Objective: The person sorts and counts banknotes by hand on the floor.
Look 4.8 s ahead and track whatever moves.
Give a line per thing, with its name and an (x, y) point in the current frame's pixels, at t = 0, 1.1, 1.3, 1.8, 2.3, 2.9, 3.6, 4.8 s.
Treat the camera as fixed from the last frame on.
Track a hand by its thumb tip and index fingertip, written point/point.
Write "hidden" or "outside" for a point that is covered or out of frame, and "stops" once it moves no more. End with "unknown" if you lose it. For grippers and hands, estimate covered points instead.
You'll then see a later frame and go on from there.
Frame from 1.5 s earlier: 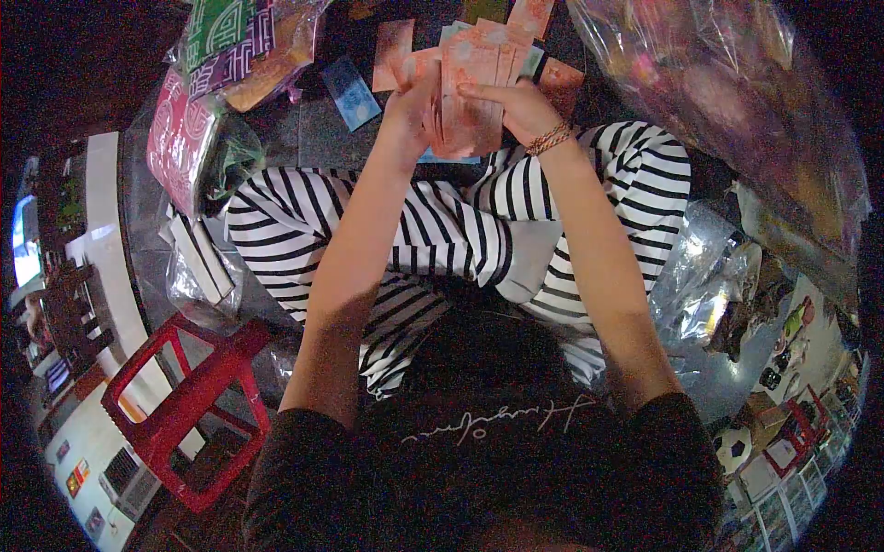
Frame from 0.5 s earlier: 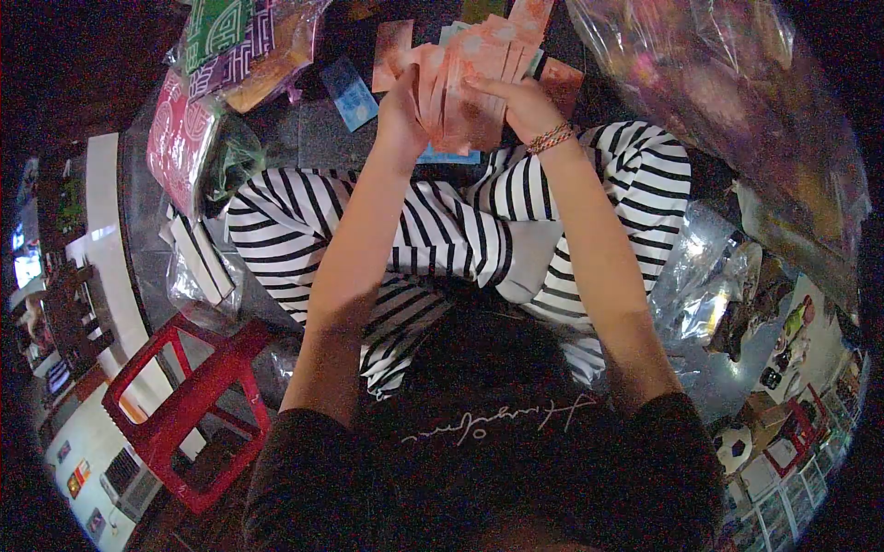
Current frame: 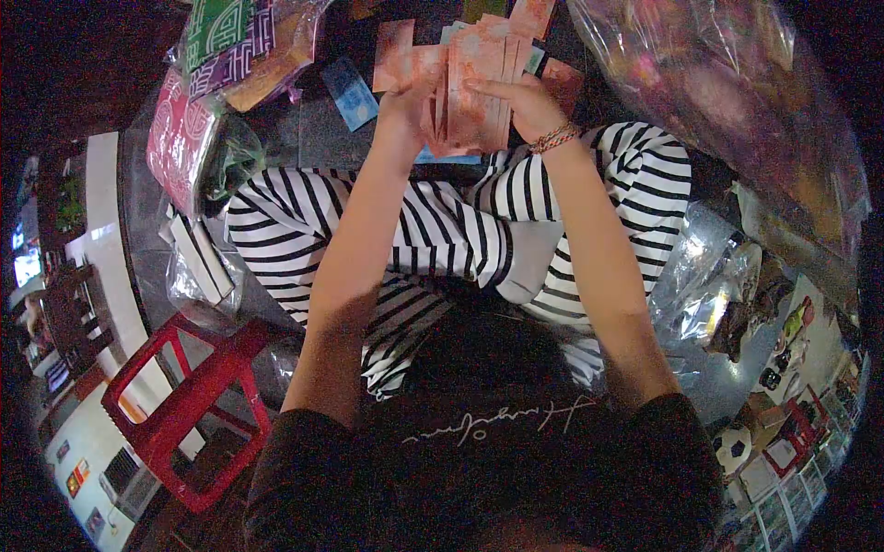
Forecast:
stack of red-orange banknotes: (470, 91) (454, 84) (456, 82) (454, 101) (455, 109) (456, 107) (459, 104) (470, 111)
left hand: (427, 73)/(436, 67) (441, 72)/(448, 64) (448, 70)/(441, 52) (436, 108)/(443, 92) (413, 110)/(424, 96) (428, 114)/(424, 97) (426, 111)/(426, 92) (458, 113)/(468, 98)
right hand: (478, 85)/(473, 69) (461, 100)/(458, 80) (467, 99)/(465, 87) (481, 106)/(467, 89) (493, 120)/(484, 99) (492, 127)/(489, 102) (490, 124)/(486, 95) (511, 133)/(511, 114)

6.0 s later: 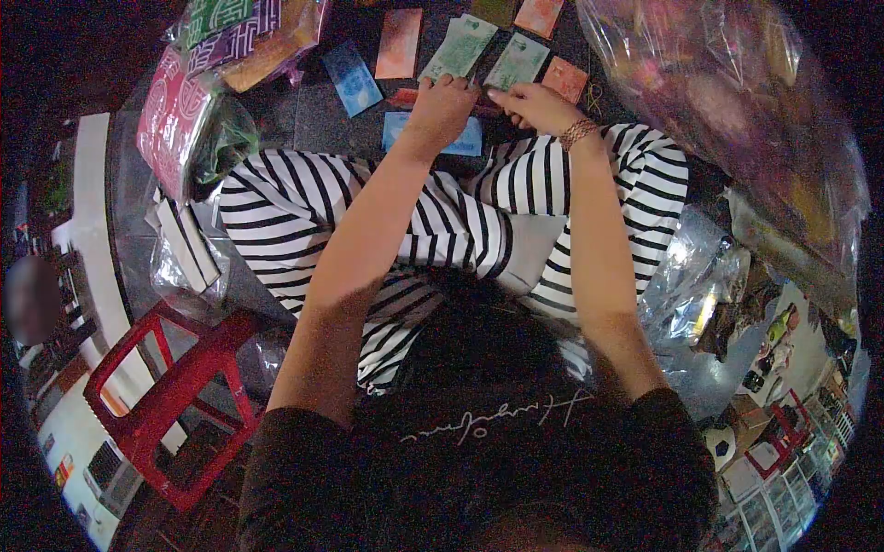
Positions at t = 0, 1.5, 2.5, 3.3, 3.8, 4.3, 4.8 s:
stack of red-orange banknotes: (450, 102) (451, 101) (443, 101) (446, 104) (465, 103) (475, 104) (474, 94)
left hand: (464, 105)/(470, 91) (419, 96)/(427, 79) (375, 68)/(402, 87) (377, 67)/(405, 95) (463, 101)/(459, 74) (460, 104)/(468, 96) (464, 94)/(464, 82)
right hand: (491, 99)/(512, 109) (494, 110)/(493, 98) (494, 118)/(483, 92) (495, 117)/(483, 93) (505, 113)/(491, 93) (514, 118)/(505, 92) (495, 94)/(491, 78)

